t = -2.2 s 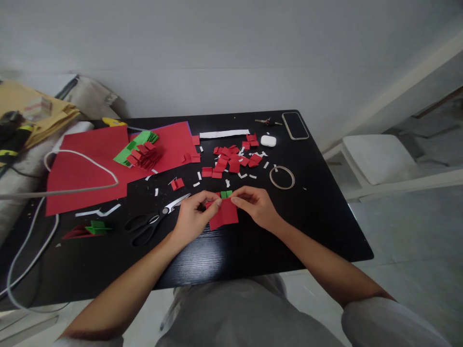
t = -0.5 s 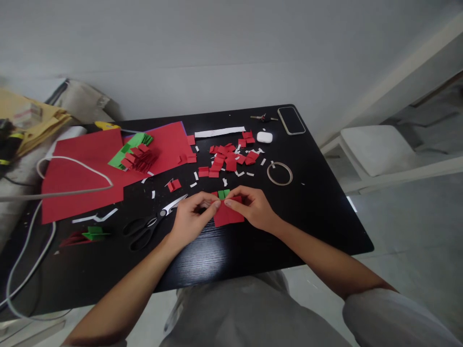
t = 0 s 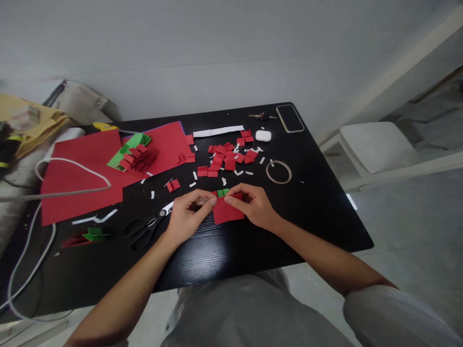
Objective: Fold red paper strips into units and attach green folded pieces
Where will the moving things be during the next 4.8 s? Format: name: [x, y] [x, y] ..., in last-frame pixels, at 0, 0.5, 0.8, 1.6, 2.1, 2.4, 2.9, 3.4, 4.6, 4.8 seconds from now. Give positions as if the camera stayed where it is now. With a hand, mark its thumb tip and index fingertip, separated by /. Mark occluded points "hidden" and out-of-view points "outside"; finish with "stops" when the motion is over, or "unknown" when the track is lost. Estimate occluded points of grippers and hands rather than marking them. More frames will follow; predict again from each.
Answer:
creased red paper piece: [227, 211] [228, 211] [226, 213] [222, 213] [220, 214] [218, 213] [217, 214] [223, 218] stops
left hand: [216, 199]/[216, 201] [216, 198]/[215, 196] [220, 202]/[218, 203] [219, 202]/[218, 204] [218, 202]/[218, 204] [215, 200]/[215, 203] [216, 201]/[216, 204] [219, 204]/[219, 208] [220, 208]/[218, 210] [219, 208]/[217, 211]
right hand: [225, 199]/[226, 199] [225, 199]/[226, 199] [224, 201]/[225, 202] [223, 203]/[225, 202] [225, 203]/[227, 204] [228, 201]/[230, 201] [228, 201]/[230, 202] [222, 206]/[225, 207] stops

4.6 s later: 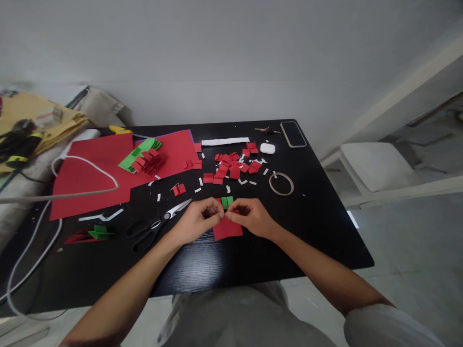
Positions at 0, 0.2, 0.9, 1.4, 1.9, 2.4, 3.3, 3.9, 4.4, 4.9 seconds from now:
creased red paper piece: [227, 227] [227, 227] [228, 225] [230, 220] [226, 213] [221, 225] [216, 216] [226, 208] [226, 206] [221, 204]
left hand: [224, 214]/[221, 217] [222, 214]/[220, 218] [219, 215]/[219, 216] [214, 212]/[213, 213] [213, 200]/[212, 201] [222, 212]/[222, 216] [217, 202]/[216, 205] [214, 202]/[219, 193] [214, 208]/[219, 193] [215, 198]/[215, 202]
right hand: [225, 215]/[226, 216] [225, 216]/[226, 218] [226, 214]/[228, 215] [229, 208]/[231, 210] [229, 204]/[231, 205] [225, 215]/[227, 215] [228, 208]/[230, 205] [234, 196]/[232, 195] [242, 203]/[229, 196] [235, 208]/[227, 198]

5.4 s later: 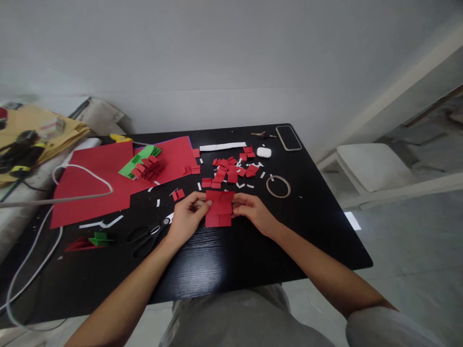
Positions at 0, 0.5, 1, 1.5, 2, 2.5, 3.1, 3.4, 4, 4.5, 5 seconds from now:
creased red paper piece: [218, 208] [217, 205] [218, 209] [223, 206] [227, 200] [224, 197] [225, 201] [226, 202] [226, 200] [220, 211] [220, 214]
left hand: [213, 202]/[210, 201] [211, 200]/[207, 199] [211, 199]/[206, 199] [212, 201]/[211, 192] [220, 211]/[211, 187] [215, 210]/[217, 201] [218, 212]/[218, 195] [219, 212]/[218, 195] [216, 211]/[217, 193] [213, 207]/[220, 199] [213, 210]/[219, 203]
right hand: [232, 211]/[226, 201] [224, 221]/[221, 205] [223, 220]/[225, 217] [225, 213]/[225, 202] [232, 200]/[233, 199] [237, 194]/[238, 194] [233, 199]/[233, 193] [234, 199]/[233, 193] [236, 197]/[234, 193] [228, 209]/[225, 204] [230, 211]/[226, 194]

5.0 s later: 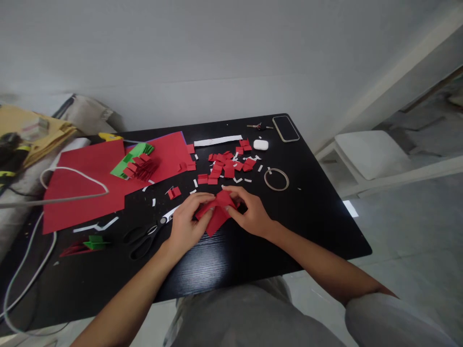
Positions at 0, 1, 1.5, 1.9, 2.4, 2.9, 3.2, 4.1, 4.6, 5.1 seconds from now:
creased red paper piece: [218, 211] [214, 216] [229, 226] [225, 220] [225, 223] [226, 223] [228, 224] [225, 235] stops
left hand: [210, 207]/[215, 199] [197, 200]/[209, 200] [205, 216]/[224, 215] [222, 231]/[221, 212] [219, 224]/[223, 211] [220, 225]/[223, 212] [217, 229]/[223, 211] [220, 228]/[217, 224] [220, 227]/[220, 226] [220, 229]/[221, 233]
right hand: [227, 207]/[222, 190] [225, 206]/[224, 204] [222, 212]/[219, 208] [223, 215]/[220, 208] [224, 216]/[220, 208] [223, 215]/[221, 209] [223, 213]/[221, 208] [224, 224]/[219, 224] [224, 225]/[220, 226] [223, 228]/[220, 228]

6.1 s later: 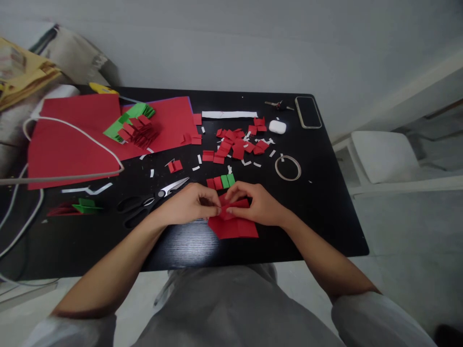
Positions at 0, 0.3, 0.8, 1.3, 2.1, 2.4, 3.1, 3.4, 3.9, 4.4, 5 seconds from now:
creased red paper piece: [231, 219] [230, 220] [229, 219] [234, 232] [245, 203] [245, 209] [236, 201] [235, 202] [239, 205] [234, 207] [230, 210]
left hand: [218, 212]/[219, 216] [218, 211]/[218, 214] [218, 212]/[218, 215] [221, 218]/[221, 220] [228, 201]/[231, 192] [226, 203]/[239, 194] [222, 195]/[232, 184] [220, 193]/[233, 184] [220, 200]/[240, 190] [220, 192]/[228, 187] [224, 194]/[225, 194]
right hand: [227, 213]/[227, 201] [230, 208]/[225, 202] [230, 209]/[225, 202] [226, 225]/[224, 209] [231, 198]/[247, 186] [230, 199]/[242, 187] [233, 191]/[237, 180] [235, 191]/[236, 181] [234, 187]/[236, 185] [233, 191]/[232, 188] [231, 195]/[229, 192]

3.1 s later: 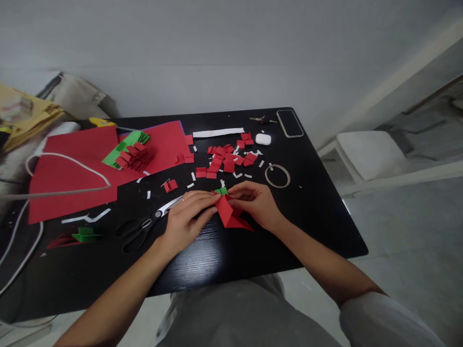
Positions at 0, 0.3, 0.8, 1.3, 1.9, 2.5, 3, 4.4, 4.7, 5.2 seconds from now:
creased red paper piece: [229, 214] [228, 215] [231, 218] [227, 221] [225, 224] [228, 222] [225, 238] [227, 228] stops
left hand: [216, 210]/[223, 198] [213, 208]/[224, 198] [214, 214]/[230, 203] [214, 207]/[220, 202] [218, 209]/[219, 209] [215, 230]/[226, 199] [217, 219]/[220, 210] [218, 223]/[219, 214] stops
right hand: [225, 205]/[229, 193] [227, 205]/[227, 195] [226, 201]/[228, 198] [224, 204]/[224, 202] [224, 209]/[221, 206] [221, 212]/[229, 200] [223, 216]/[223, 207] [223, 215]/[222, 213] [221, 216]/[221, 215] [222, 212]/[222, 214]

